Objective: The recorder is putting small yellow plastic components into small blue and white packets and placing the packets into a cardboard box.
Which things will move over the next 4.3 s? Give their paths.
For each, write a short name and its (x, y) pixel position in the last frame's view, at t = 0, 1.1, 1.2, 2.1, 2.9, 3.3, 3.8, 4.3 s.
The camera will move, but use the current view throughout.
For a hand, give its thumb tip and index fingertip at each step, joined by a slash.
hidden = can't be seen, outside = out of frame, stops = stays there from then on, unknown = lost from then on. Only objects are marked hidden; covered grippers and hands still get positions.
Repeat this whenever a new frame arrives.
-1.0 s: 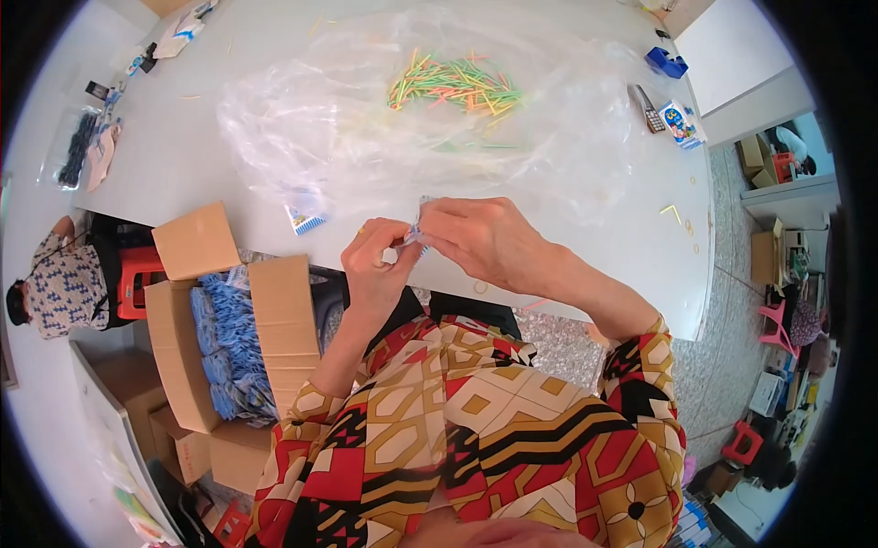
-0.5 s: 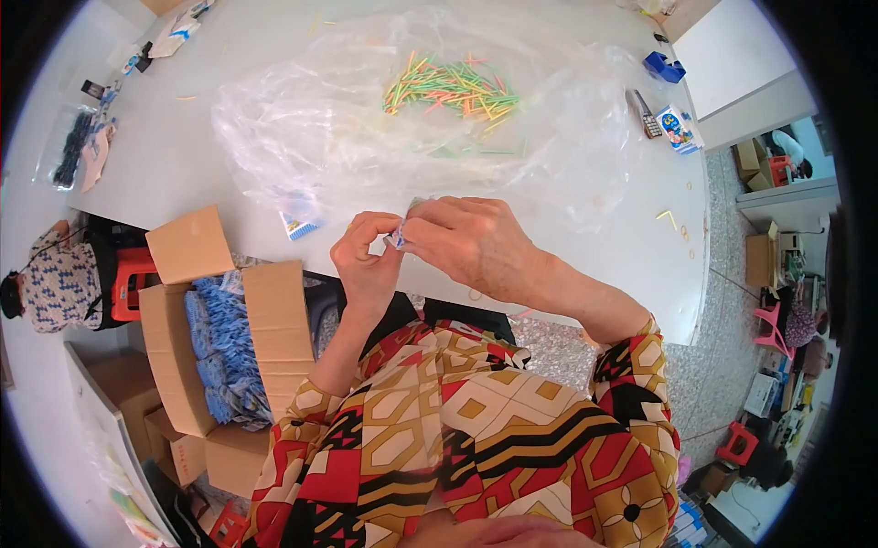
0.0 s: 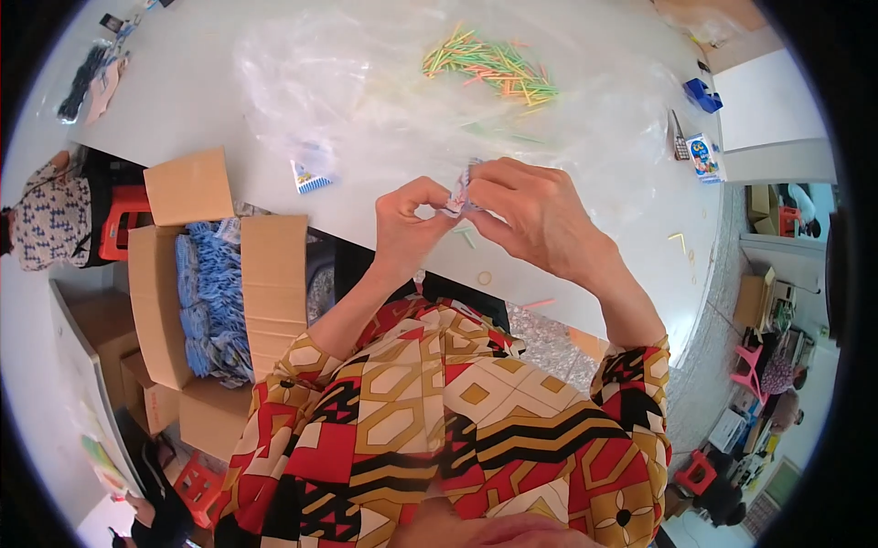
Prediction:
small blue and white packet: (462, 196) (427, 196) (427, 196) (434, 199) (491, 187) (502, 179) (513, 170) (464, 142)
bunch of colorful plastic sticks: hidden (539, 85) (538, 85) (559, 109) (546, 153) (543, 152) (524, 162) (469, 130)
left hand: (456, 212)/(449, 209) (434, 216)/(426, 213) (433, 216)/(425, 214) (441, 220)/(431, 221) (477, 210)/(466, 205) (486, 205)/(477, 202) (494, 197)/(483, 194) (459, 176)/(448, 174)
right hand: (479, 211)/(471, 200) (552, 92)/(544, 78) (551, 92)/(543, 79) (545, 116)/(541, 116) (526, 170)/(525, 165) (522, 168)/(522, 164) (534, 148)/(522, 145) (520, 160)/(511, 150)

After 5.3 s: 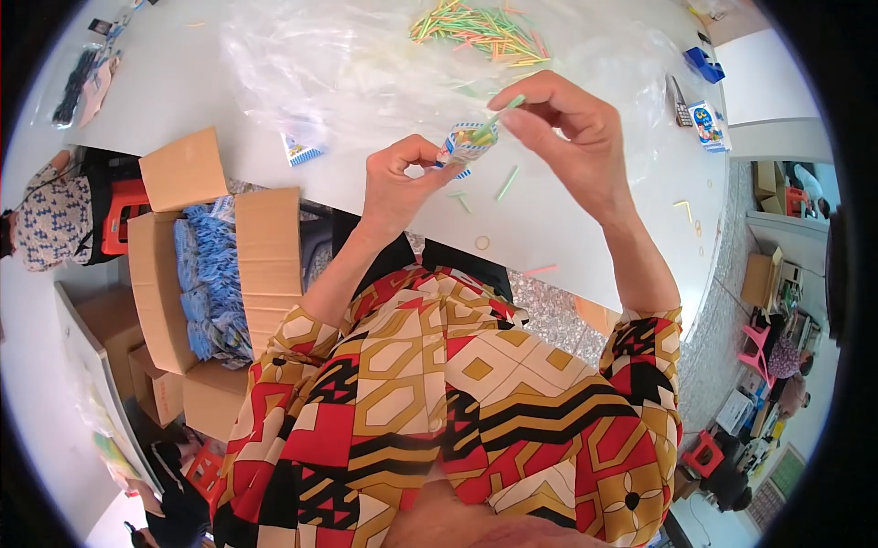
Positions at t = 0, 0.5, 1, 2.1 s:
small blue and white packet: (466, 144) (441, 122) (462, 148) (466, 153)
bunch of colorful plastic sticks: (475, 137) (445, 110) (469, 138) hidden
left hand: (453, 170)/(440, 167) (442, 155)/(432, 152) (451, 176)/(445, 170) (445, 170)/(451, 166)
right hand: (513, 118)/(500, 102) (523, 189)/(508, 178) (529, 165)/(517, 145) (492, 158)/(487, 151)

